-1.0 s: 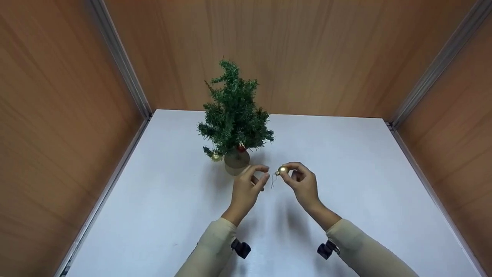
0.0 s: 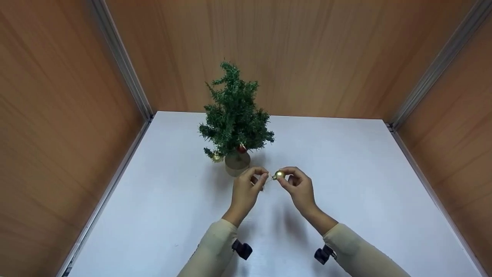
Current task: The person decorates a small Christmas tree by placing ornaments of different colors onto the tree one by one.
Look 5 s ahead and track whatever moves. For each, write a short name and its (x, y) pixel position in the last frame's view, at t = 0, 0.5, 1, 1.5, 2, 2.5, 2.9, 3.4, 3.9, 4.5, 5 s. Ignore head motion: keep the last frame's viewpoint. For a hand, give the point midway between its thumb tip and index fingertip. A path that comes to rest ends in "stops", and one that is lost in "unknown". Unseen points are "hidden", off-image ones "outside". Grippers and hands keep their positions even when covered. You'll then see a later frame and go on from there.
small gold ball ornament: (279, 175) (276, 180) (273, 182) (270, 185) (267, 187) (268, 189) (268, 187) (273, 182) (273, 176) (269, 163) (270, 157)
left hand: (264, 174) (264, 173) (265, 170) (266, 171) (266, 173) (266, 173) (265, 172) (267, 169) (268, 164) (265, 151) (266, 145)
right hand: (275, 174) (272, 179) (269, 182) (268, 180) (265, 177) (266, 177) (267, 175) (268, 169) (269, 161) (268, 149) (270, 145)

